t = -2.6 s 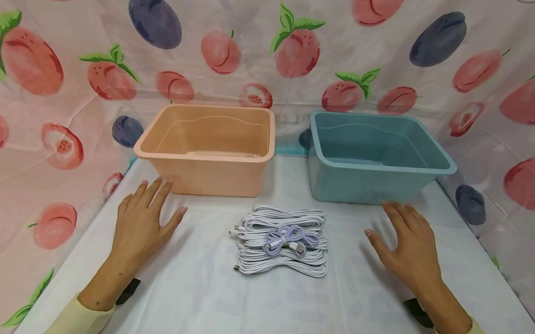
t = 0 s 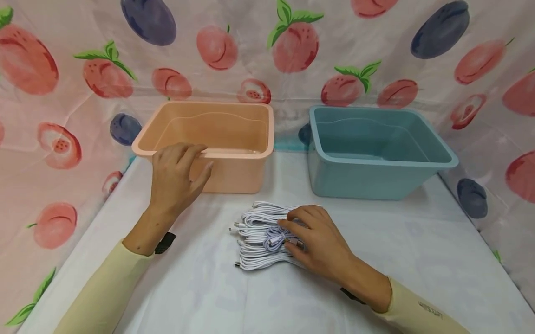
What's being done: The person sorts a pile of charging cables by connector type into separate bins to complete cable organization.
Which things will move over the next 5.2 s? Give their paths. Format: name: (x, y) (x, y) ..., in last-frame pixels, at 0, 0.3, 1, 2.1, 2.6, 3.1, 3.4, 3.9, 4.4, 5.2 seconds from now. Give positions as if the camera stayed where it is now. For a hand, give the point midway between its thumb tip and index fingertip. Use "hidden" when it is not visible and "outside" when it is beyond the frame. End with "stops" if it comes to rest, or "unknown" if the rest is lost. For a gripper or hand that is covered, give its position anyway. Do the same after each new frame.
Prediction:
small coiled lavender cable: (278, 238) (278, 239) (278, 236) (273, 215) (274, 208) (269, 179) (264, 164) (254, 146) (261, 147) hidden
right hand: (283, 234) (283, 236) (283, 233) (275, 216) (274, 205) (266, 178) (261, 163) (253, 146) (252, 144) (266, 154)

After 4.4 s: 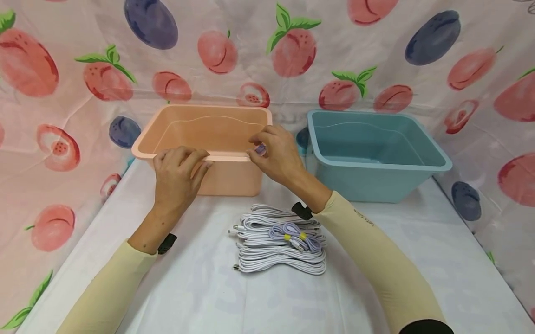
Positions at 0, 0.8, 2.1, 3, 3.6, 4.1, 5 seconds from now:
lavender cable with yellow tie: (303, 236) (303, 236) (303, 236) (296, 231) (297, 233) (297, 233) (297, 226)
right hand: (251, 147) (265, 156) (289, 211) (295, 230) (296, 231) (295, 232) (295, 227)

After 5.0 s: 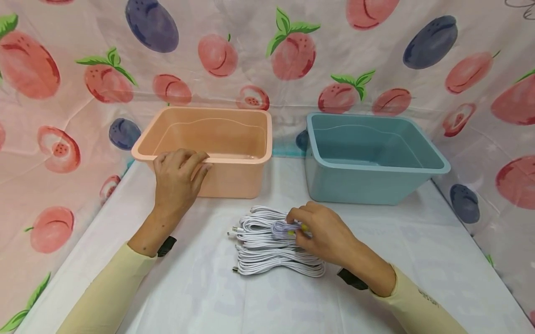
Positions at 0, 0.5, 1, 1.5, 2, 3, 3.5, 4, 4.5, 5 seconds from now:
lavender cable with yellow tie: (297, 227) (295, 220) (296, 214) (280, 183) (267, 157) hidden hidden hidden hidden hidden
right hand: (295, 229) (294, 225) (289, 214) (271, 184) (265, 158) (253, 149) (262, 162) (268, 181) (275, 199) (281, 221)

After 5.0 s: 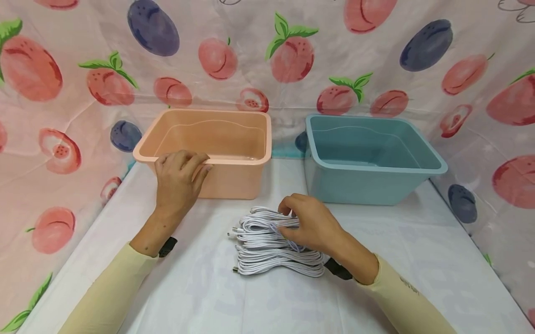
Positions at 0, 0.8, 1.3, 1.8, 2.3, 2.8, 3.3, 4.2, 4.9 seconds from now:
lavender cable with yellow tie: (287, 236) (287, 235) (287, 234) (288, 227) (288, 222) (284, 211) (275, 186) (257, 155) (243, 154)
right hand: (281, 222) (286, 235) (287, 235) (286, 227) (284, 222) (281, 211) (272, 187) (255, 155) (243, 154)

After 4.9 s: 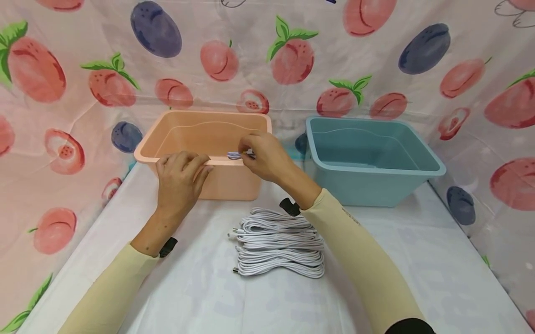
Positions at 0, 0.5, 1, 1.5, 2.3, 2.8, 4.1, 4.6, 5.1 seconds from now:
left hand: (213, 163) (212, 163) (213, 163) (213, 164) (214, 163) (233, 161) (306, 165) (327, 164) (331, 168)
right hand: (244, 155) (244, 154) (252, 162) (262, 171) (279, 191) (284, 201) (284, 223) stops

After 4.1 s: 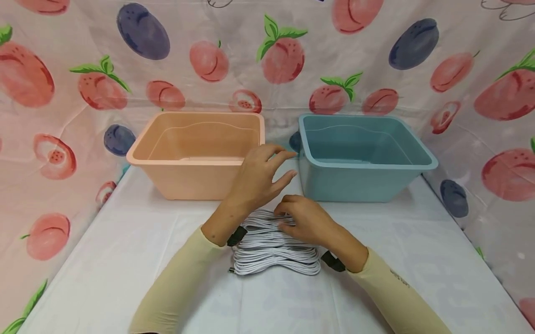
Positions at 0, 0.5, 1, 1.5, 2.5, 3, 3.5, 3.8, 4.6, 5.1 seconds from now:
coiled white cable: (281, 217) (282, 218) (282, 220) (280, 220) (283, 220) (289, 217) (298, 213) (309, 208) (344, 186) (364, 162)
left hand: (298, 164) (319, 162) stops
right hand: (279, 222) (279, 225) (280, 224) (281, 224) (286, 220) (294, 217) (310, 211) (320, 206) (352, 187) (377, 164)

